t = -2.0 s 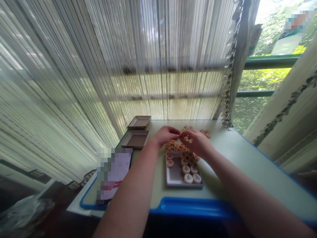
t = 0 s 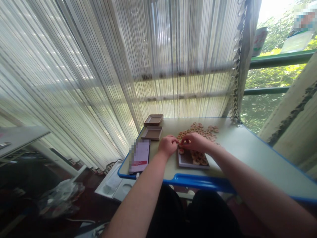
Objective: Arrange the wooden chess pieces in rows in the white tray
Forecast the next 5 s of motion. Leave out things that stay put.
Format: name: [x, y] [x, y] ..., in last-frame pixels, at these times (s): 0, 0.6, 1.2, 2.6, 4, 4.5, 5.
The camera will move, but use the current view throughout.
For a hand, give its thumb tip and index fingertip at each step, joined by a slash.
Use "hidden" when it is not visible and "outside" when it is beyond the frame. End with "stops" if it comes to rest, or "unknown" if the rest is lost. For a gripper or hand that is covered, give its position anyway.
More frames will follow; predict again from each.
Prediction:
left hand: [174, 142]/[180, 143] [175, 142]/[180, 143] [171, 140]/[177, 141] [172, 140]/[177, 135] [180, 124]/[179, 126] [188, 133]/[183, 125] [187, 136]/[183, 129]
right hand: [182, 146]/[182, 145] [183, 147]/[182, 145] [190, 135]/[190, 134] [191, 137]/[189, 137] [199, 132]/[198, 132] [195, 136]/[193, 134] [192, 138]/[193, 136]

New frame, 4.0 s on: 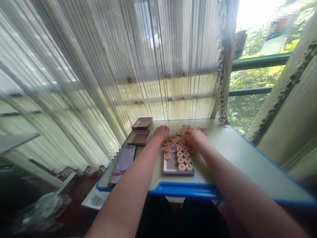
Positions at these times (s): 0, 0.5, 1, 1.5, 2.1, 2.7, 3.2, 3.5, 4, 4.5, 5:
left hand: [168, 128]/[168, 130] [176, 137]/[172, 128] [175, 140]/[172, 133] [177, 142]/[173, 132] [177, 140]/[173, 133] [177, 138]/[172, 131] [176, 135]/[173, 132] [174, 133]/[172, 132] [174, 131]/[172, 133] [173, 130]/[172, 132] [169, 131]/[170, 131]
right hand: [187, 135]/[186, 135] [183, 140]/[182, 138] [180, 143]/[182, 140] [182, 141]/[183, 140] [190, 147]/[190, 144] [201, 137]/[202, 134] [197, 138]/[196, 137] [197, 127]/[201, 122] [188, 129]/[188, 127] [192, 145]/[194, 136] [186, 136]/[187, 132]

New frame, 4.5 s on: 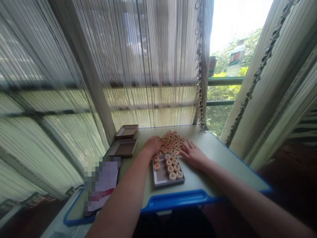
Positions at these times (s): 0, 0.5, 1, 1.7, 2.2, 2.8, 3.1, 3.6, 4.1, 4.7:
round wooden chess piece with red character: hidden hidden hidden [172, 132] [177, 120] [162, 147] [159, 150] [160, 154] [157, 164] [156, 163]
left hand: [162, 138]/[160, 140] [158, 139]/[158, 140] [159, 143]/[160, 141] [158, 137]/[159, 140] [155, 134]/[156, 139] [161, 149]/[160, 145] [159, 156]/[158, 149] [160, 158]/[159, 152] [153, 167]/[156, 159] [146, 169]/[156, 165]
right hand: [180, 152]/[181, 143] [174, 143]/[174, 139] [185, 138]/[183, 135] [171, 132]/[170, 133] [174, 118]/[175, 116] [164, 147]/[164, 141] [161, 153]/[160, 149] [163, 157]/[160, 153] [160, 167]/[158, 163] [158, 170]/[158, 166]

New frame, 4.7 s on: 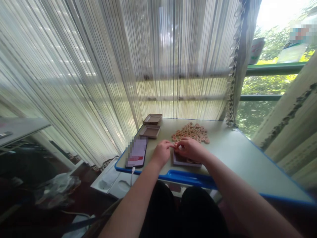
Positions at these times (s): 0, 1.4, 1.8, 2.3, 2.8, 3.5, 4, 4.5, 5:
round wooden chess piece with red character: hidden hidden hidden hidden [182, 137] [182, 136] [179, 150] [177, 153] [177, 153]
left hand: [167, 149]/[175, 147] [166, 148]/[175, 147] [166, 145]/[172, 142] [173, 132]/[173, 131] [177, 135]/[174, 134] [183, 135]/[183, 133] [172, 136]/[172, 136] [169, 145]/[170, 146] [170, 146]/[171, 148]
right hand: [177, 151]/[177, 149] [179, 149]/[179, 148] [193, 135]/[193, 135] [185, 136]/[183, 137] [183, 137]/[181, 137] [183, 136]/[182, 134] [180, 155]/[180, 153] [178, 157]/[178, 156] [177, 156]/[177, 156]

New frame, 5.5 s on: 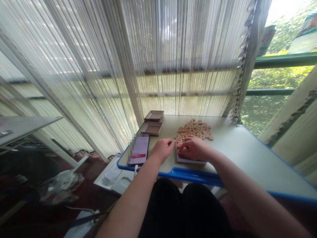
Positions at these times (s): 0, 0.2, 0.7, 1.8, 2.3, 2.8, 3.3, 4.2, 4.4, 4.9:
left hand: [174, 143]/[174, 146] [174, 143]/[174, 145] [174, 144]/[174, 145] [172, 142]/[173, 144] [181, 125]/[181, 125] [186, 131]/[184, 129] [185, 132]/[179, 132] [184, 133]/[182, 133] [185, 131]/[182, 131] [188, 132]/[187, 133]
right hand: [181, 152]/[180, 152] [182, 150]/[183, 150] [187, 149]/[184, 152] [188, 140]/[184, 138] [200, 130]/[199, 130] [201, 131]/[200, 131] [193, 133]/[192, 133] [191, 131]/[193, 132] [192, 131]/[191, 132] [194, 131]/[192, 132]

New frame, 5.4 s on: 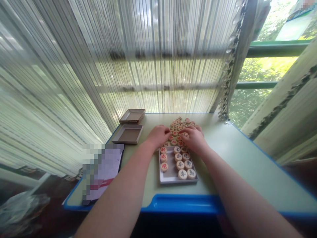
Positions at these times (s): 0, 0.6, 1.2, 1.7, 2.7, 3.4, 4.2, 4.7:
left hand: [171, 134]/[171, 135] [162, 132]/[165, 130] [167, 134]/[165, 134] [167, 133]/[170, 133] [164, 135]/[170, 133] [170, 138]/[177, 141] [171, 143]/[176, 144] [172, 140]/[175, 144]
right hand: [181, 134]/[179, 134] [184, 133]/[181, 133] [174, 133]/[173, 132] [175, 132]/[176, 132] [181, 134]/[180, 133] [190, 142]/[189, 141] [188, 146]/[186, 143] [187, 149]/[186, 143]

